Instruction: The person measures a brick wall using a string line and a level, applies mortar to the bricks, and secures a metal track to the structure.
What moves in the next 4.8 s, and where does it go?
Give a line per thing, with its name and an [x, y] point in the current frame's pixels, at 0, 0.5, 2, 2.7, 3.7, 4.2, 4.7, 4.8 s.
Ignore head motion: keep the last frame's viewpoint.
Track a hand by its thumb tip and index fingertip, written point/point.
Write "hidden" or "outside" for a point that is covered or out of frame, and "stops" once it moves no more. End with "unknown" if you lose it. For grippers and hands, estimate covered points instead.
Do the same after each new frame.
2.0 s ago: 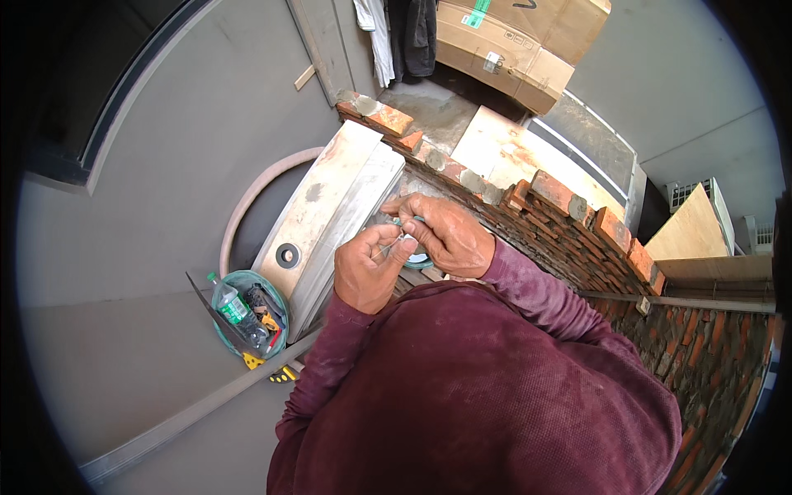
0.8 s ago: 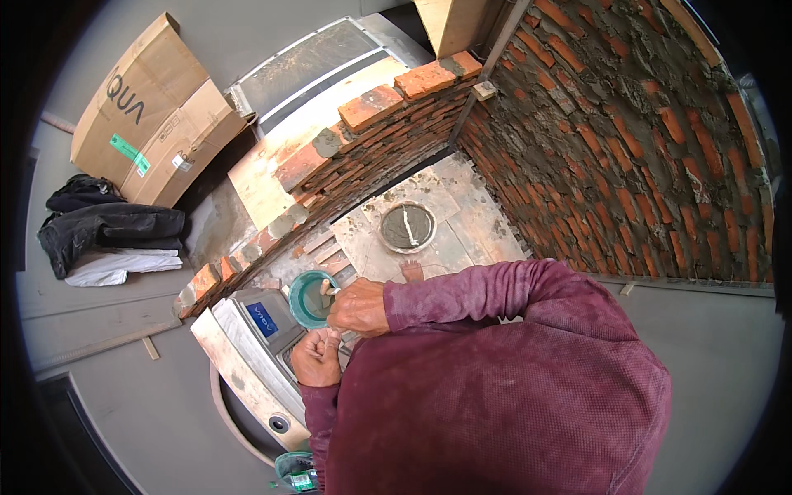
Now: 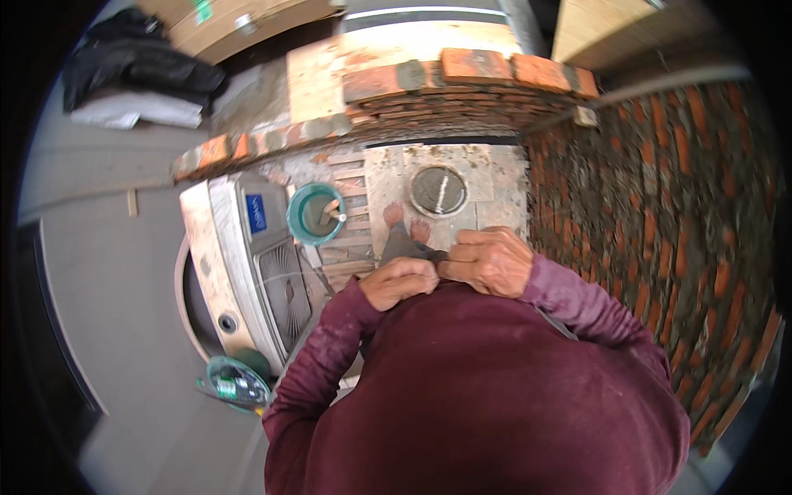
thin wire with white string end: [433, 275] [414, 189] [617, 135] [643, 145] [560, 92] [578, 102] [574, 90] [573, 89]
grey tape roll: [228, 323] [228, 323] [263, 172] [366, 82] [378, 76] stops
left hand: [433, 281]/[426, 292] [344, 256]/[341, 247] [279, 197]/[275, 186] [371, 109]/[369, 103] [568, 90]/[565, 98] [565, 100]/[565, 104] [566, 77]/[558, 91] [562, 74]/[556, 89]
right hand: [466, 275]/[452, 269] [530, 130]/[531, 135] [706, 159]/[701, 156] [715, 174]/[713, 163] [568, 107]/[565, 93] [596, 110]/[597, 101] stops

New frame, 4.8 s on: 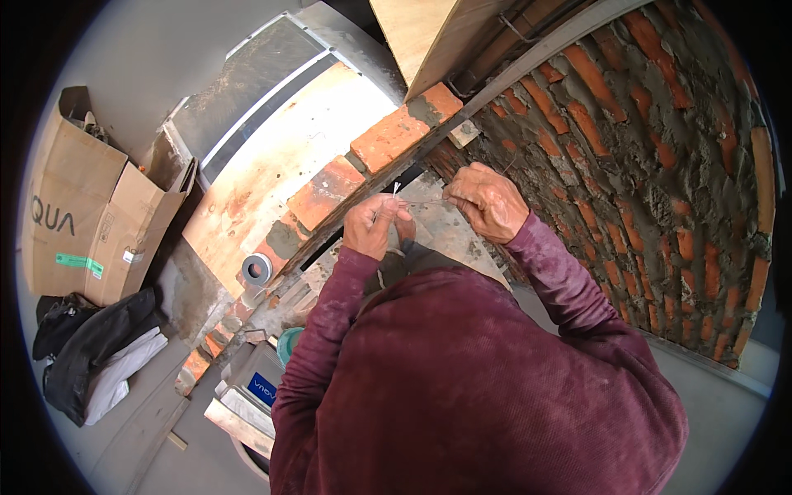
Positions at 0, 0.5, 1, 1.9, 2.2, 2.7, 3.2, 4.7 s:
thin wire with white string end: [418, 202] [403, 216] [398, 222] [407, 177] [423, 158] [433, 113] [429, 122] [447, 100]
left hand: [395, 199]/[402, 208] [377, 204]/[382, 219] [382, 226]/[374, 233] [391, 173]/[389, 182] [396, 147]/[399, 154] [427, 112]/[429, 115] [456, 112]/[457, 109] [448, 87]/[451, 85]
right hand: [458, 202]/[453, 198] [439, 222]/[434, 212] [433, 221]/[426, 221] [461, 192]/[459, 184] [478, 185]/[475, 177] [500, 164]/[495, 128] [489, 155]/[484, 123] [476, 196]/[477, 174]

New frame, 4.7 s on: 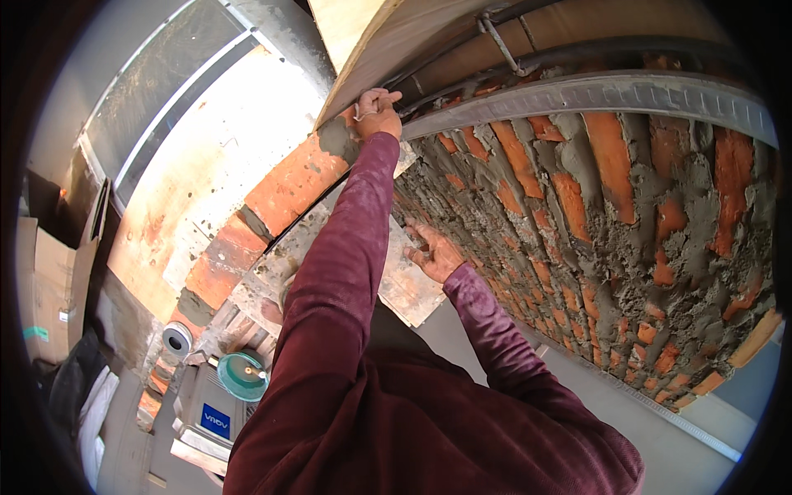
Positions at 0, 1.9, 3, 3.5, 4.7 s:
thin wire with white string end: [377, 118] [381, 149] [397, 160] [380, 160] [411, 124]
left hand: [383, 95]/[386, 92] [388, 112]/[382, 110] [391, 139]/[387, 137] [387, 116]/[385, 117] [399, 119]/[399, 118]
right hand: [407, 252]/[410, 219] [402, 225]/[400, 211] [413, 148]/[413, 158] [415, 225]/[411, 219] [429, 178]/[430, 167]

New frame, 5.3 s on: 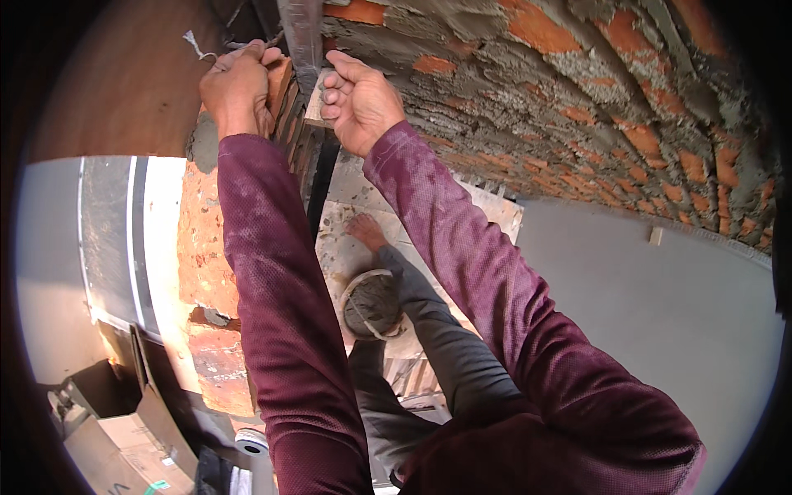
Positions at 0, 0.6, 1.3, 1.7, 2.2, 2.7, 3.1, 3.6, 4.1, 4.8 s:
thin wire with white string end: [217, 58] [199, 58] [203, 54] [224, 33] [221, 62] [258, 73] [218, 92] [234, 113] [230, 120] [232, 81]
left hand: [259, 43]/[265, 48] [244, 39]/[246, 38] [256, 38]/[261, 40] [250, 28]/[255, 28] [267, 32]/[270, 31] [267, 28]/[274, 30] [221, 49]/[232, 48] [254, 72]/[264, 78] [275, 78]/[281, 80] [253, 45]/[249, 45]
right hand: [342, 63]/[332, 57] [353, 72]/[342, 64] [347, 73]/[334, 64] [341, 67]/[333, 52] [351, 82]/[340, 70] [345, 90]/[336, 79] [330, 77]/[321, 68] [319, 83]/[317, 65] [334, 85]/[331, 87] [339, 110]/[339, 94]

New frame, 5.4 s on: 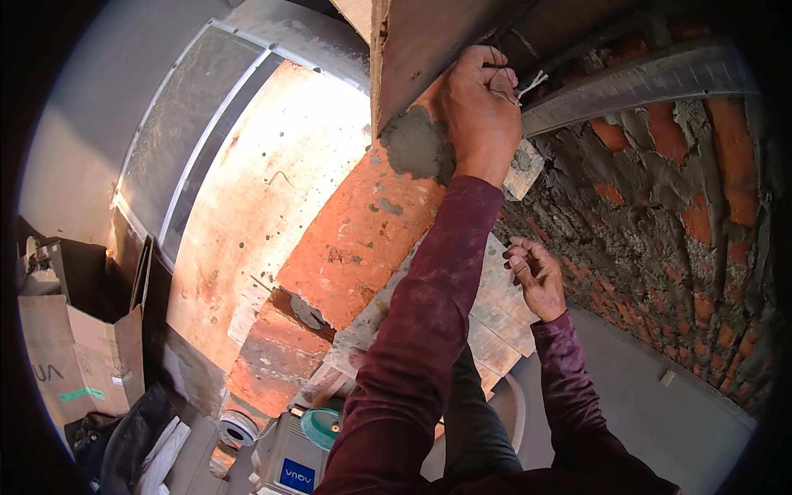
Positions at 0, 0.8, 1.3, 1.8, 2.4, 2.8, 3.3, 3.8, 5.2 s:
thin wire with white string end: [512, 89] [517, 82] [530, 91] [545, 98] [538, 100] [509, 100] [479, 98] [471, 107] outside
left hand: [505, 74]/[501, 64] [504, 71]/[504, 62] [506, 69]/[510, 64] [505, 72]/[510, 70] [520, 75]/[518, 76] [519, 76]/[517, 72] [501, 75]/[506, 75] [507, 72]/[501, 65] outside/[442, 454]
right hand: [514, 256]/[511, 242] [505, 257]/[506, 239] [500, 261]/[503, 241] [496, 257]/[497, 234] [490, 259]/[491, 234] [491, 262]/[492, 240] [539, 166]/[544, 135] [536, 169]/[536, 136] unknown

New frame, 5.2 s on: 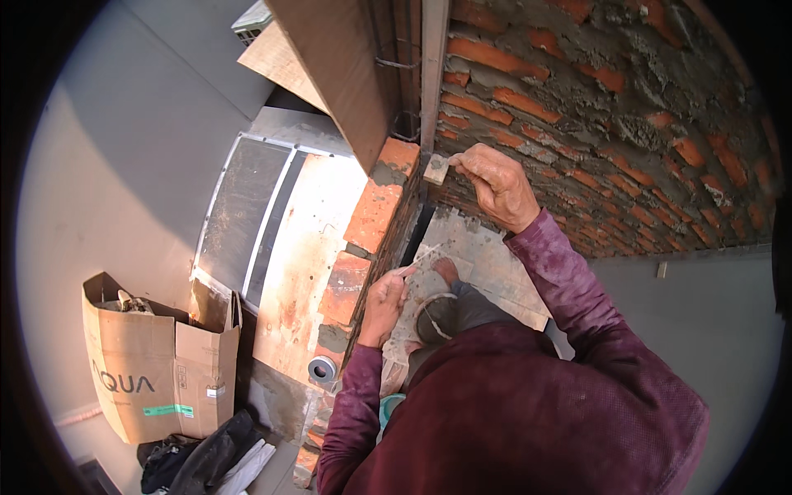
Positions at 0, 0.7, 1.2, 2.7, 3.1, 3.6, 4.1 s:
thin wire with white string end: [423, 247] [337, 297] [377, 253] [422, 197] [411, 178] [420, 173] [415, 160]
left hand: [405, 279]/[412, 268] [432, 284]/[434, 284] [361, 266]/[374, 256] [410, 177]/[414, 174] [396, 157]/[400, 152] [403, 150]/[407, 145] [407, 139]/[412, 136]
right hand: [468, 170]/[458, 161] [364, 289]/[322, 276] [431, 233]/[426, 228] [437, 165]/[444, 171] [486, 202]/[487, 197] [503, 218]/[499, 214] [504, 223]/[499, 219]

